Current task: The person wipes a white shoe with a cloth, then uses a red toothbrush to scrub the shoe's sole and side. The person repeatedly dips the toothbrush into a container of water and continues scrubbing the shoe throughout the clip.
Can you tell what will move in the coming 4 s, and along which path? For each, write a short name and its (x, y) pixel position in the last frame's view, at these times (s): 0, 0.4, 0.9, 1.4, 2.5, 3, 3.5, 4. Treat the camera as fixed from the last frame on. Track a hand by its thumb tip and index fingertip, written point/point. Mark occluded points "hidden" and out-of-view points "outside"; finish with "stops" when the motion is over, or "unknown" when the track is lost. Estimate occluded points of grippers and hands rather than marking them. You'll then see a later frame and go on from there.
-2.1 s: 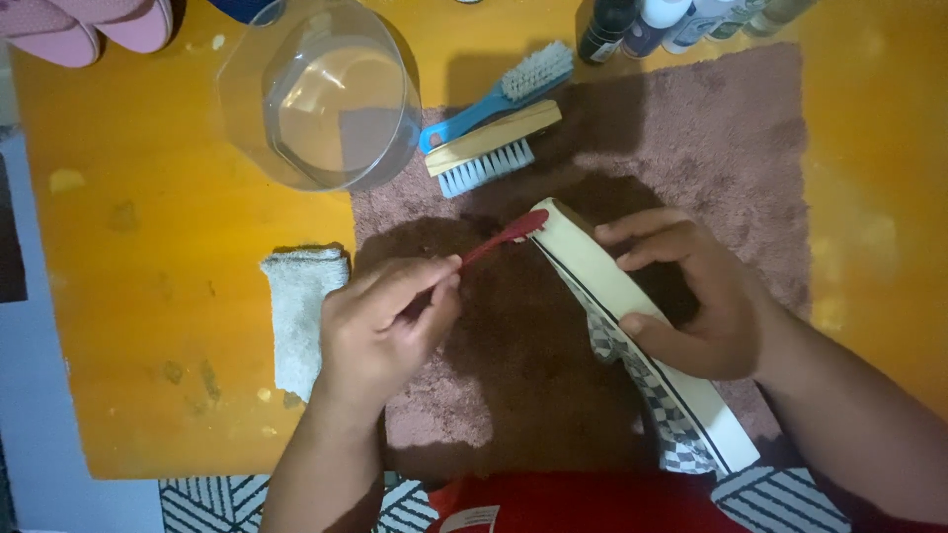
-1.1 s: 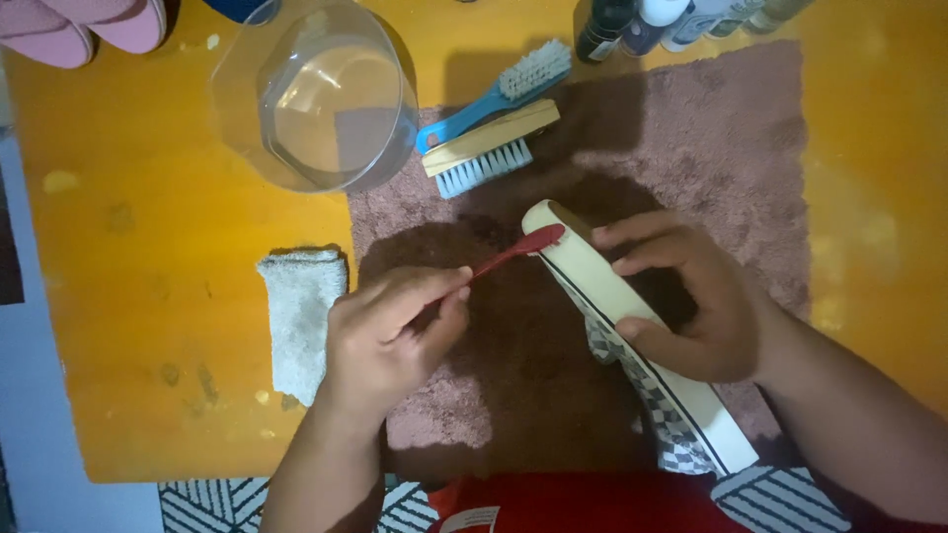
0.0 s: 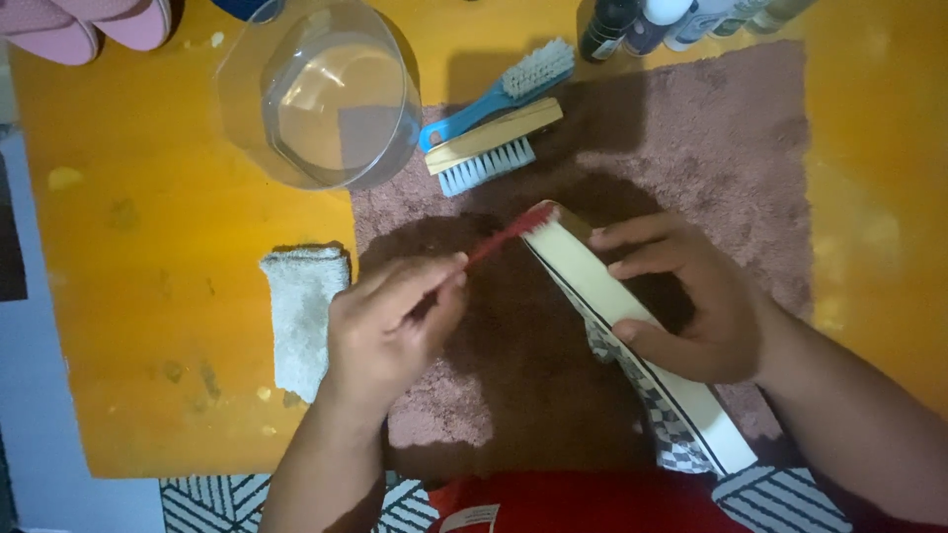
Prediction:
red toothbrush: (484, 249) (499, 262) (485, 250) (491, 254) (500, 266) (486, 254) (497, 272) (495, 269)
left hand: (458, 282)/(462, 265) (465, 291)/(469, 275) (457, 282)/(461, 265) (457, 286)/(462, 272) stops

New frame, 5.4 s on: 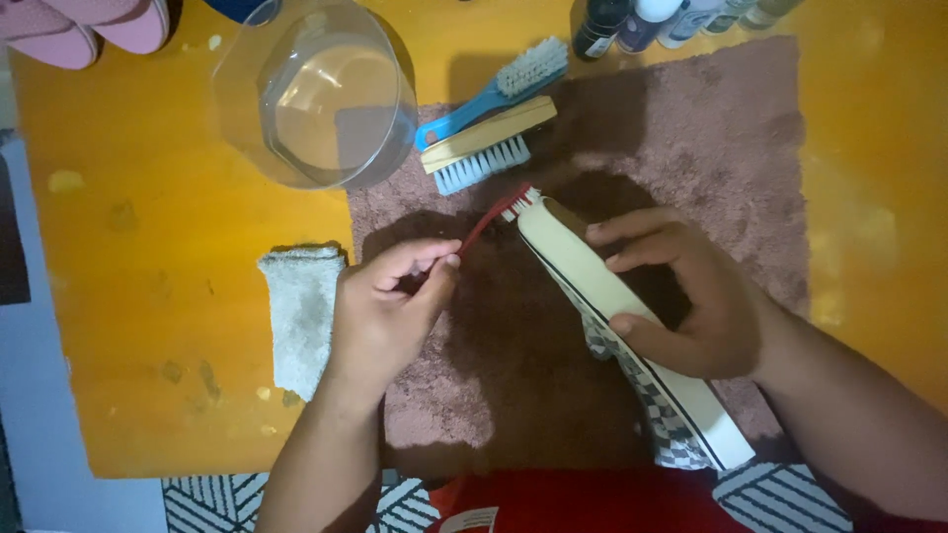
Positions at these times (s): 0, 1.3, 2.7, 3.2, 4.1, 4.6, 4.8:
red toothbrush: (471, 238) (476, 246) (474, 246) (474, 246) (477, 245) (489, 264) (473, 244)
left hand: (452, 268)/(457, 247) (458, 283)/(462, 262) (454, 280)/(455, 257) (449, 276)/(462, 258) (457, 275)/(466, 261) (465, 292)/(468, 273) (456, 284)/(457, 262)
right hand: (617, 316)/(617, 261) (622, 314)/(622, 257) (618, 318)/(617, 260) (626, 203)/(625, 175) unknown

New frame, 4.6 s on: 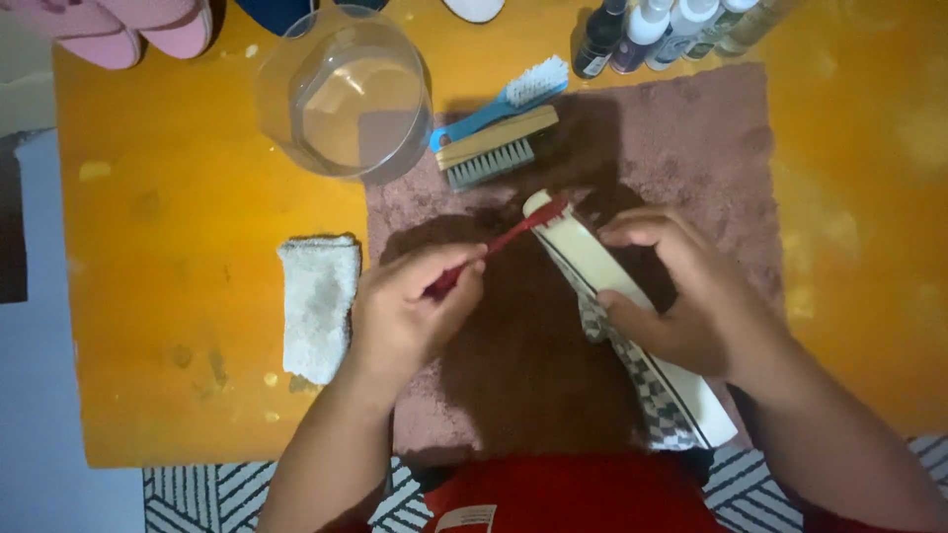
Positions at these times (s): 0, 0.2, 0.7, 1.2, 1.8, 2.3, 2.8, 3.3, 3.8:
red toothbrush: (498, 244) (484, 227) (497, 247) (498, 243) (492, 243) (502, 252) (507, 255) (462, 230) (306, 132)
left hand: (475, 270)/(479, 252) (467, 264)/(469, 241) (471, 274)/(475, 254) (475, 273)/(479, 255) (473, 275)/(476, 254) (472, 272)/(477, 260) (477, 277)/(482, 262) (438, 259)/(447, 238) (294, 160)/(296, 144)
right hand: (604, 295)/(605, 238) (605, 294)/(603, 240) (614, 297)/(615, 239) (618, 291)/(615, 235) (629, 287)/(624, 232) (621, 290)/(618, 235) (603, 300)/(604, 248) (612, 292)/(606, 238) (618, 289)/(611, 235)

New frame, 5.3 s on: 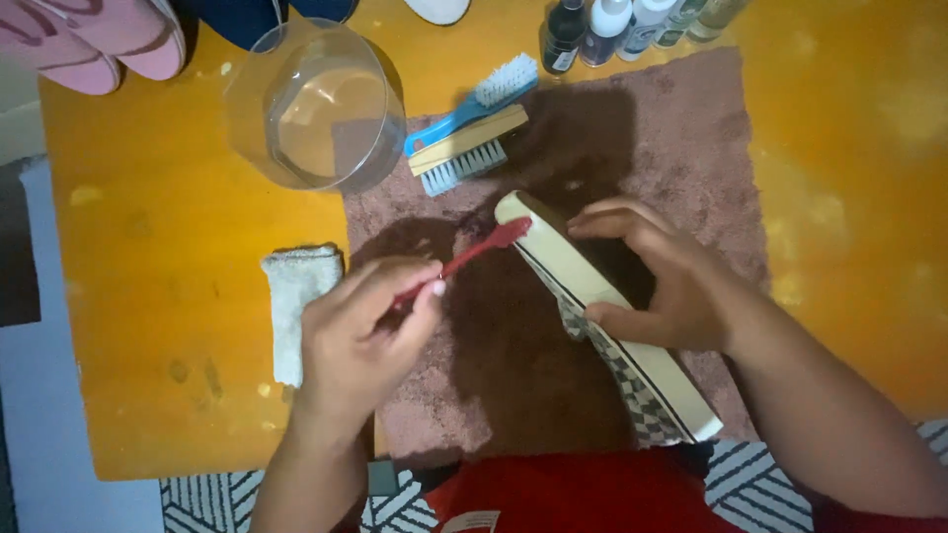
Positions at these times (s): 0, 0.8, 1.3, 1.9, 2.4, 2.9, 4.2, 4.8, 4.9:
red toothbrush: (461, 262) (474, 280) (453, 266) (481, 285) (458, 265) (483, 288) (483, 284) (489, 292) (487, 295)
checkered shoe with white sole: (607, 320) (593, 310) (591, 310) (594, 311) (598, 309) (599, 309) (591, 311) stops
left hand: (430, 288)/(434, 270) (452, 292)/(446, 291) (435, 282)/(433, 288) (453, 288)/(450, 295) (438, 281)/(434, 290) (456, 292)/(445, 300) (450, 288)/(445, 295) (464, 297)/(459, 302) (460, 296)/(454, 302)

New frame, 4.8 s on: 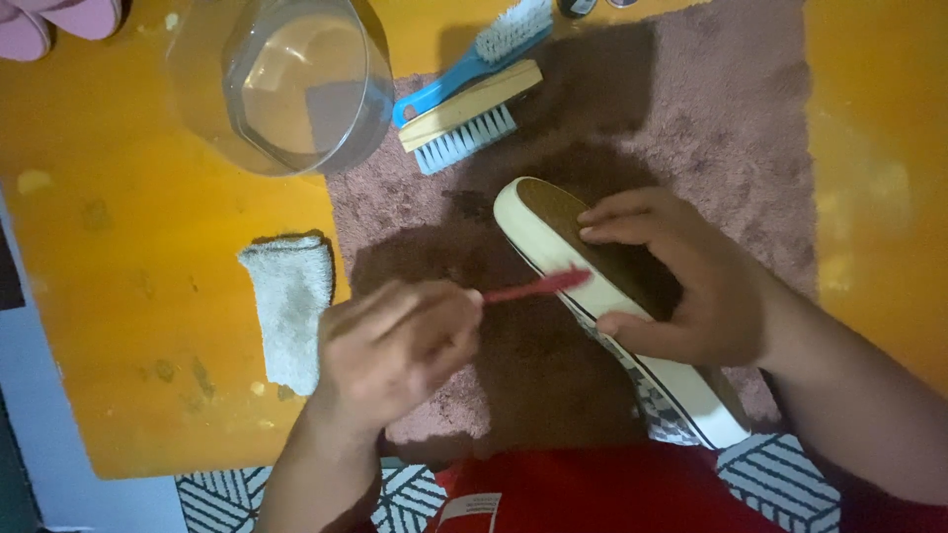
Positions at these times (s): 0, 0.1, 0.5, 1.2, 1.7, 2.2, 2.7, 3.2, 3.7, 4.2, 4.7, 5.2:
red toothbrush: (502, 295) (500, 298) (482, 283) (501, 290) (532, 319) (505, 300) (526, 315) (494, 296) (491, 294) (502, 292) (498, 290) (513, 302)
left hand: (473, 300)/(467, 309) (468, 299)/(462, 308) (461, 299)/(454, 306) (482, 313)/(474, 321) (506, 329)/(499, 327) (483, 326)/(477, 316) (499, 317)/(488, 329) (467, 308)/(466, 314) (467, 320)/(463, 318) (469, 302)/(463, 311) (478, 309)/(472, 317) (489, 316)/(483, 312)
right hand: (605, 327)/(589, 232) (607, 328)/(590, 231) (606, 326)/(586, 232) (603, 334)/(574, 234) (606, 333)/(577, 233) (607, 332)/(579, 232) (617, 325)/(587, 225) (624, 322)/(595, 220) (623, 321)/(598, 218) (627, 316)/(601, 223) (619, 321)/(591, 227) (612, 325)/(585, 233)

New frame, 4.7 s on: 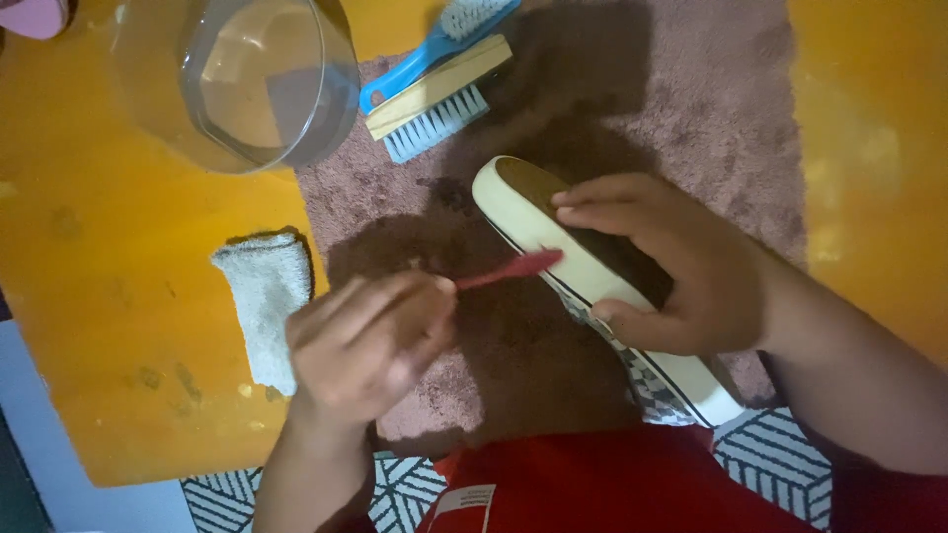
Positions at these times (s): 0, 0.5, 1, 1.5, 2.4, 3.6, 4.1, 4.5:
red toothbrush: (476, 280) (490, 292) (504, 296) (495, 296) (508, 304) (486, 278) (488, 291) (487, 283)
left hand: (456, 301)/(450, 310) (467, 308)/(459, 304) (482, 320)/(476, 311) (474, 312)/(469, 309) (484, 315)/(476, 322) (461, 294)/(457, 303) (460, 298)/(455, 306) (473, 299)/(465, 309)

